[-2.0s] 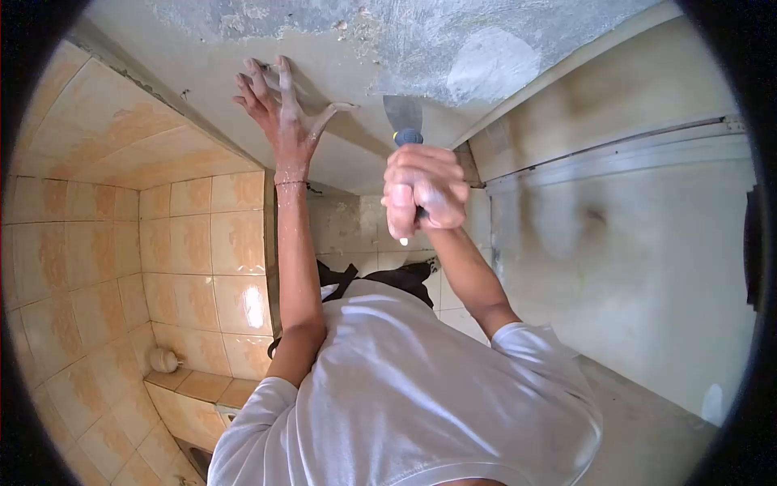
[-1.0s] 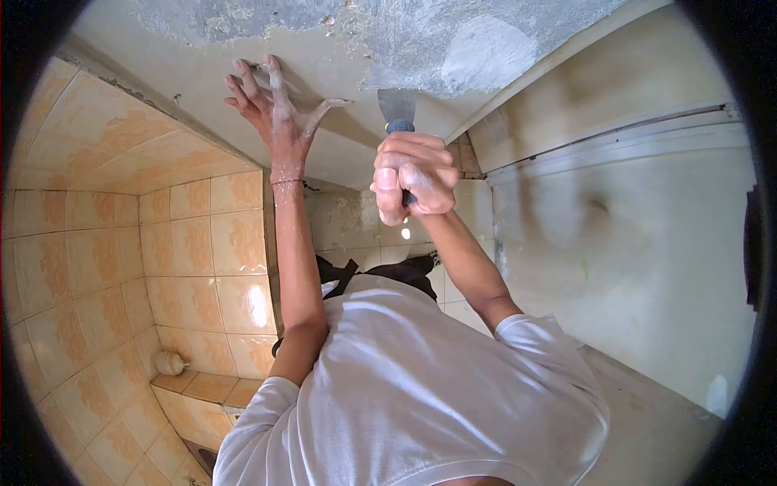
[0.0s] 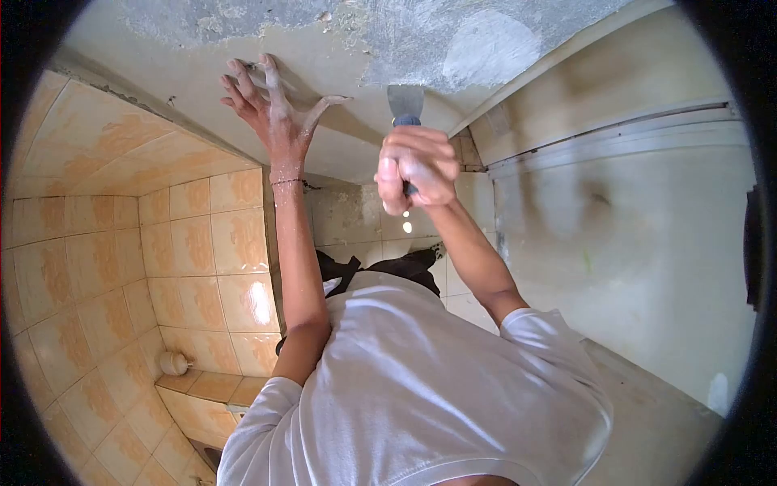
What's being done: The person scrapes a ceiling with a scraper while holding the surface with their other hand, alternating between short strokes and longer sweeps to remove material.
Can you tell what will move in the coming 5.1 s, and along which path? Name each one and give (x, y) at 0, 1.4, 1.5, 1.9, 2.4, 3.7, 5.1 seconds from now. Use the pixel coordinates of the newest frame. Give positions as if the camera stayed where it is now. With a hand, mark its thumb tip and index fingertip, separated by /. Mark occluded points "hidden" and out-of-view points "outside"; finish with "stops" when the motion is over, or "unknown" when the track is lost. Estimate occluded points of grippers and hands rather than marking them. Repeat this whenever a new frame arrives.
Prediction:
scraper with grey and yellow handle: (407, 122) (421, 122) (420, 113) (427, 120) (416, 118) (379, 115) (385, 114)
right hand: (392, 154)/(407, 176) (413, 161)/(425, 185) (408, 141)/(419, 167) (414, 151)/(428, 177) (400, 155)/(419, 180) (368, 147)/(377, 167) (353, 146)/(378, 172)

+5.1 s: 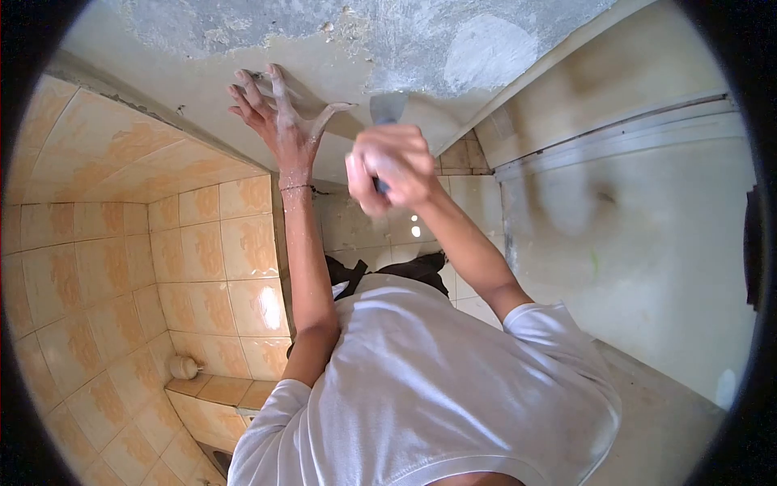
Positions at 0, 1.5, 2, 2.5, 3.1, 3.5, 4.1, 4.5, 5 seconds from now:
scraper with grey and yellow handle: (387, 119) (383, 157) (472, 126) (439, 103) (439, 111) (424, 113) (434, 168) (516, 132) (466, 122)
right hand: (358, 150)/(382, 176) (362, 129)/(388, 153) (532, 148)/(512, 150) (475, 110)/(467, 120) (446, 141)/(450, 161) (432, 122)/(437, 141) (436, 159)/(441, 137) (515, 198)/(544, 212) (462, 158)/(471, 151)

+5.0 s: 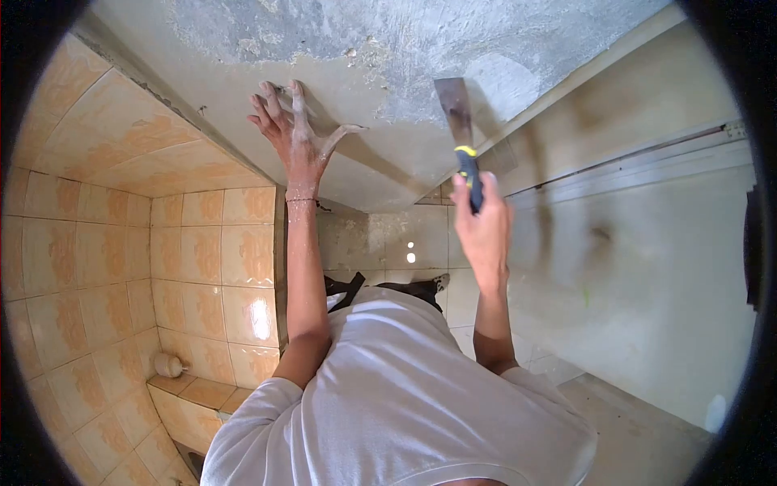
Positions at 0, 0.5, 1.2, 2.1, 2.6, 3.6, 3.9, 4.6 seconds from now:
scraper with grey and yellow handle: (465, 151) (442, 162) (437, 146) (424, 137) (419, 141) (418, 149) (419, 152) (407, 146)
right hand: (459, 183)/(469, 177) (438, 187)/(451, 142) (433, 149)/(447, 162) (422, 145)/(437, 153) (426, 164)/(423, 127) (428, 163)/(419, 134) (425, 168)/(425, 146) (411, 161)/(405, 135)

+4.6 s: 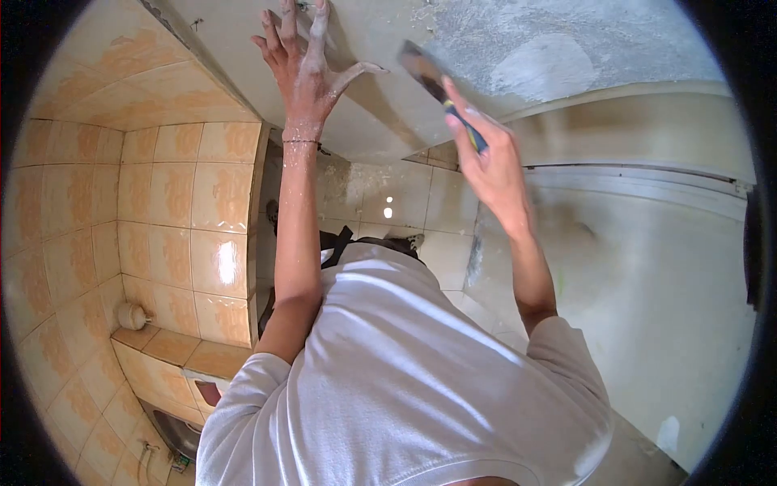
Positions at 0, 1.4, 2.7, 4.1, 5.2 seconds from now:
scraper with grey and yellow handle: (447, 102) (440, 105) (512, 116) (530, 135) (493, 135)
right hand: (449, 120)/(445, 89) (449, 121)/(441, 89) (518, 91)/(504, 116) (530, 124)/(538, 125) (486, 122)/(499, 132)

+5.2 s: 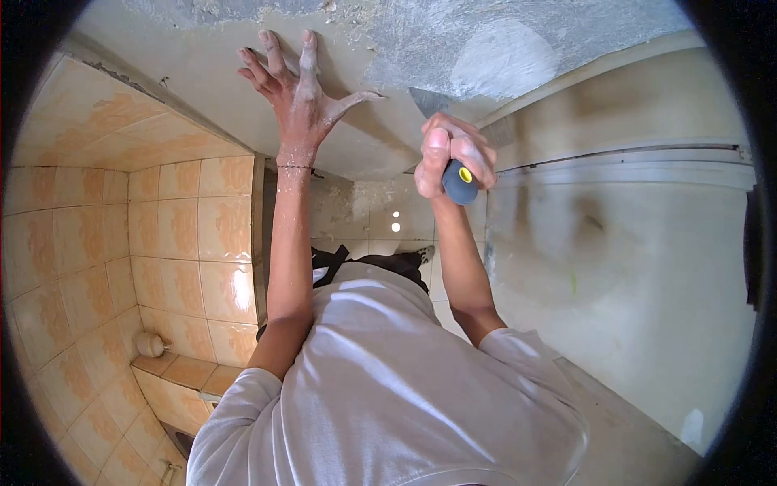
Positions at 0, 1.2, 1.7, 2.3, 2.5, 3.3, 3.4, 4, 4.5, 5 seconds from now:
scraper with grey and yellow handle: (446, 140) (429, 149) (430, 145) (441, 143) (435, 132) (432, 138) (431, 138) (418, 139) (430, 148) (430, 145)
right hand: (437, 127)/(449, 135) (414, 151)/(434, 185) (413, 149)/(430, 180) (434, 141)/(438, 167) (426, 126)/(435, 157) (415, 138)/(429, 169) (414, 132)/(429, 165) (393, 135)/(414, 166) (406, 144)/(425, 176) (407, 143)/(427, 174)

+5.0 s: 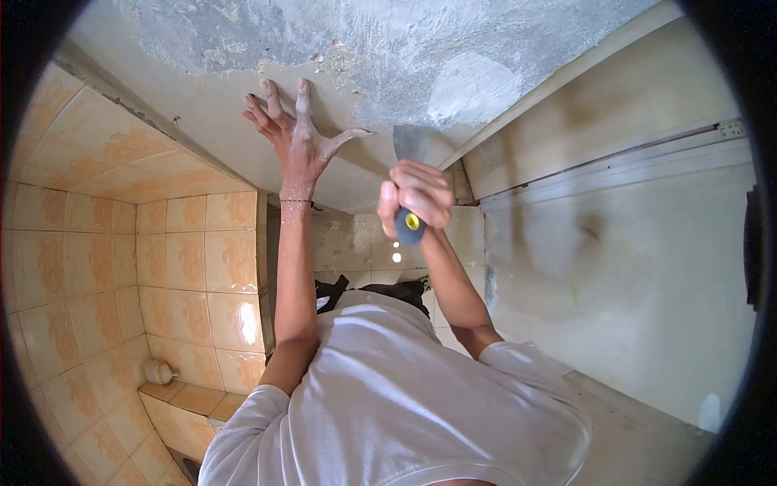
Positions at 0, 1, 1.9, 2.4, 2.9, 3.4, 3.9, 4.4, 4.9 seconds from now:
scraper with grey and yellow handle: (410, 175) (411, 186) (398, 184) (394, 167) (400, 182) (397, 170) (394, 176) (380, 180) (367, 175)
right hand: (390, 174)/(410, 201) (388, 187)/(411, 214) (373, 185)/(403, 209) (373, 164)/(396, 190) (377, 177)/(397, 201) (380, 180)/(401, 201) (373, 178)/(395, 202) (352, 192)/(378, 208) (346, 172)/(361, 182)

